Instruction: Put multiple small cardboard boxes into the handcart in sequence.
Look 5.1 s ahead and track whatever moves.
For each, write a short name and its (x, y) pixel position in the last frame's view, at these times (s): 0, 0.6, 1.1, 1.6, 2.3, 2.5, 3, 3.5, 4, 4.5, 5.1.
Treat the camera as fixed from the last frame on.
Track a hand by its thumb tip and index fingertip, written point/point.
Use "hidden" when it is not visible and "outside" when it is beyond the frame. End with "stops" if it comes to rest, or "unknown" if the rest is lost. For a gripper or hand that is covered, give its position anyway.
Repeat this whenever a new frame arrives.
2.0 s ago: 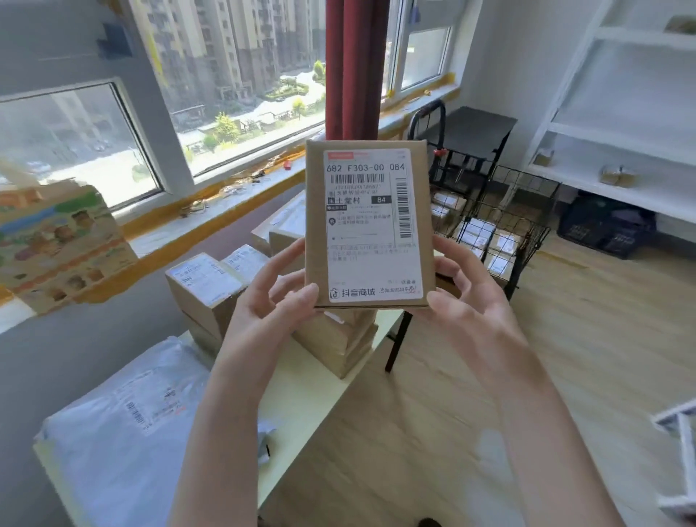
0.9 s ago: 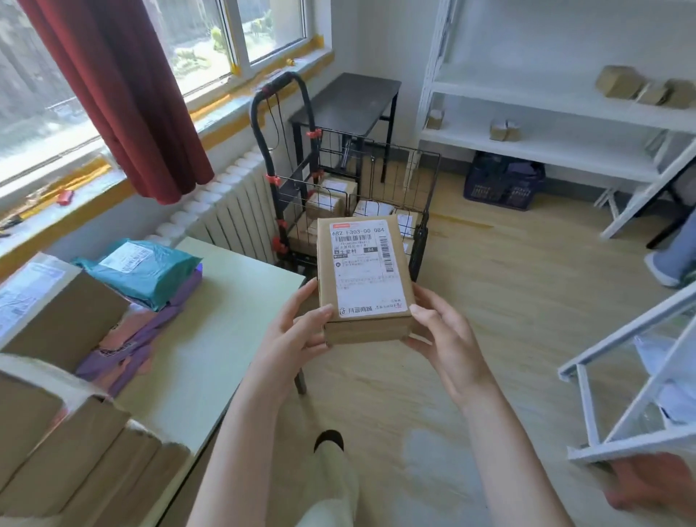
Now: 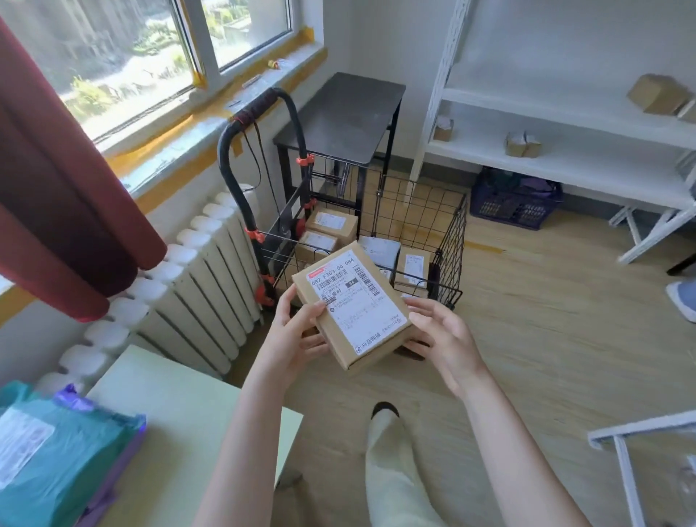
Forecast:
small flat cardboard box with white label: (352, 304) (351, 182) (332, 182) (313, 219) (310, 259) (309, 262) (311, 265) stops
left hand: (324, 304)/(309, 282) (339, 199)/(314, 199) (317, 189)/(307, 191) (299, 217)/(293, 218) (299, 250)/(290, 252) (301, 251)/(291, 247) (303, 251)/(297, 249) (306, 254)/(303, 252) (306, 255)/(302, 253) (312, 251)/(302, 241) (324, 187)/(322, 186)
right hand: (407, 316)/(401, 301) (375, 197)/(383, 190) (353, 197)/(359, 190) (330, 227)/(333, 228) (322, 265)/(321, 268) (324, 266)/(325, 270) (324, 267)/(329, 266) (328, 266)/(328, 267) (330, 265)/(334, 266) (331, 252)/(341, 252) (340, 193)/(336, 188)

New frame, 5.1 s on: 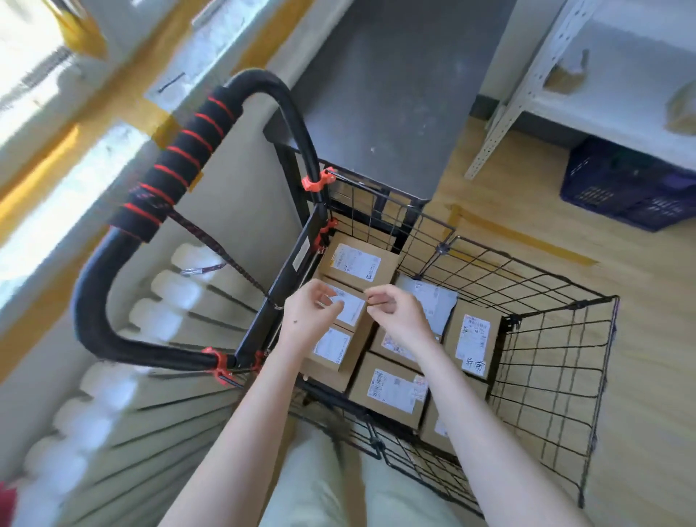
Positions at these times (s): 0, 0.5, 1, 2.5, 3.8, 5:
left hand: (340, 301)/(336, 295) (330, 344)/(337, 308) outside unknown
right hand: (371, 308)/(363, 294) (368, 337)/(349, 297) outside unknown

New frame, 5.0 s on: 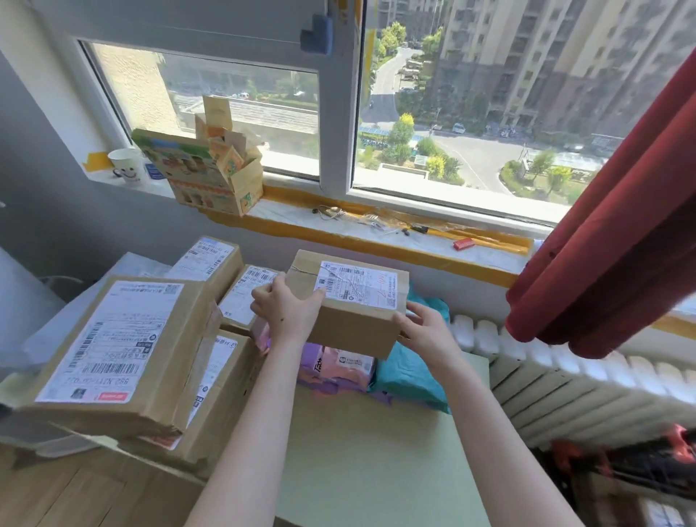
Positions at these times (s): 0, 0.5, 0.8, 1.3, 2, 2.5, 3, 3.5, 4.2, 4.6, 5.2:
long cardboard box with red handwriting on label: (347, 301) (418, 290) (487, 349) (625, 469) outside outside outside outside outside outside outside
left hand: (320, 289)/(282, 274) (384, 307)/(354, 260) (436, 371)/(421, 300) (543, 459)/(554, 382) outside outside outside outside outside outside outside
right hand: (392, 314)/(386, 303) (469, 339)/(499, 298) (542, 432)/(598, 387) outside outside outside outside outside outside outside outside

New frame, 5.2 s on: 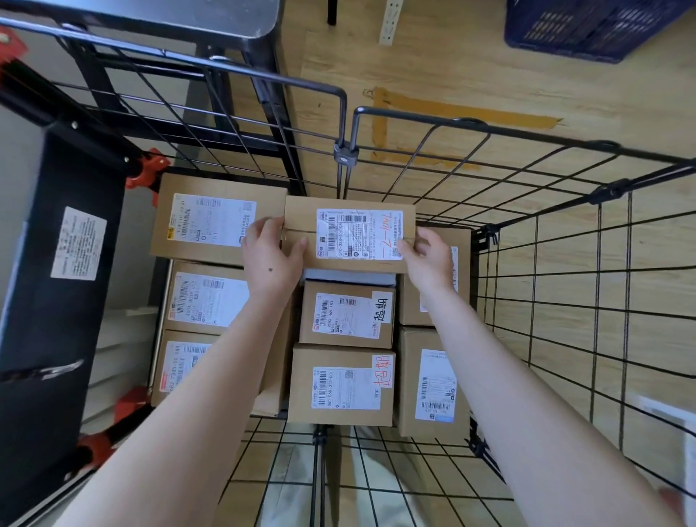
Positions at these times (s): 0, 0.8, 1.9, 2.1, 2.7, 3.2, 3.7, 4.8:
long cardboard box with red handwriting on label: (350, 234) (346, 245) (350, 237) (347, 242) (342, 246) stops
left hand: (300, 237)/(280, 220) (301, 241)/(275, 225) (302, 230)/(277, 202) (295, 234)/(272, 206) (263, 276)/(266, 284) unknown
right hand: (400, 242)/(409, 229) (398, 254)/(392, 247) (397, 239)/(415, 219) (394, 236)/(422, 213) (397, 253)/(384, 213) unknown

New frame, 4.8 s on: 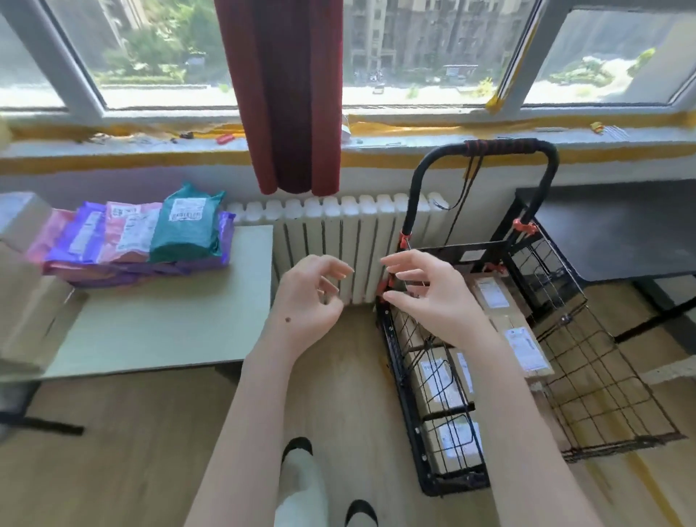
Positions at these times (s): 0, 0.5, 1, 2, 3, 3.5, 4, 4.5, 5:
thick taped cardboard box with white label: (16, 226) (16, 226) (16, 226) outside outside outside (186, 229) (379, 264) (440, 284)
left hand: (336, 296)/(354, 273) (137, 326)/(143, 295) outside outside outside outside (116, 279)/(152, 238) (341, 251)/(303, 236) (395, 255)/(393, 257)
right hand: (385, 295)/(380, 263) (189, 311)/(183, 282) outside outside outside outside (134, 270)/(248, 283) (378, 301)/(412, 311) (456, 317)/(473, 323)

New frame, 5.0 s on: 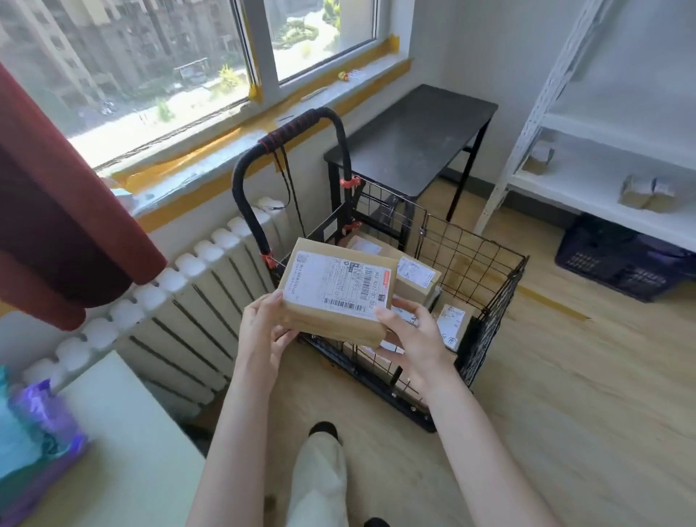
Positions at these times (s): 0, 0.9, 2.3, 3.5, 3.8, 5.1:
thick taped cardboard box with white label: (338, 291) (387, 251) (382, 294) stops
left hand: (280, 296)/(279, 297) (360, 248)/(360, 244) (363, 287)/(364, 274) (366, 263)/(369, 266) (377, 234)/(379, 237) (307, 222)/(310, 219)
right hand: (374, 312)/(387, 303) (409, 270)/(411, 265) (394, 308)/(397, 307) (405, 284)/(407, 282) (408, 261)/(407, 255) (341, 228)/(335, 216)

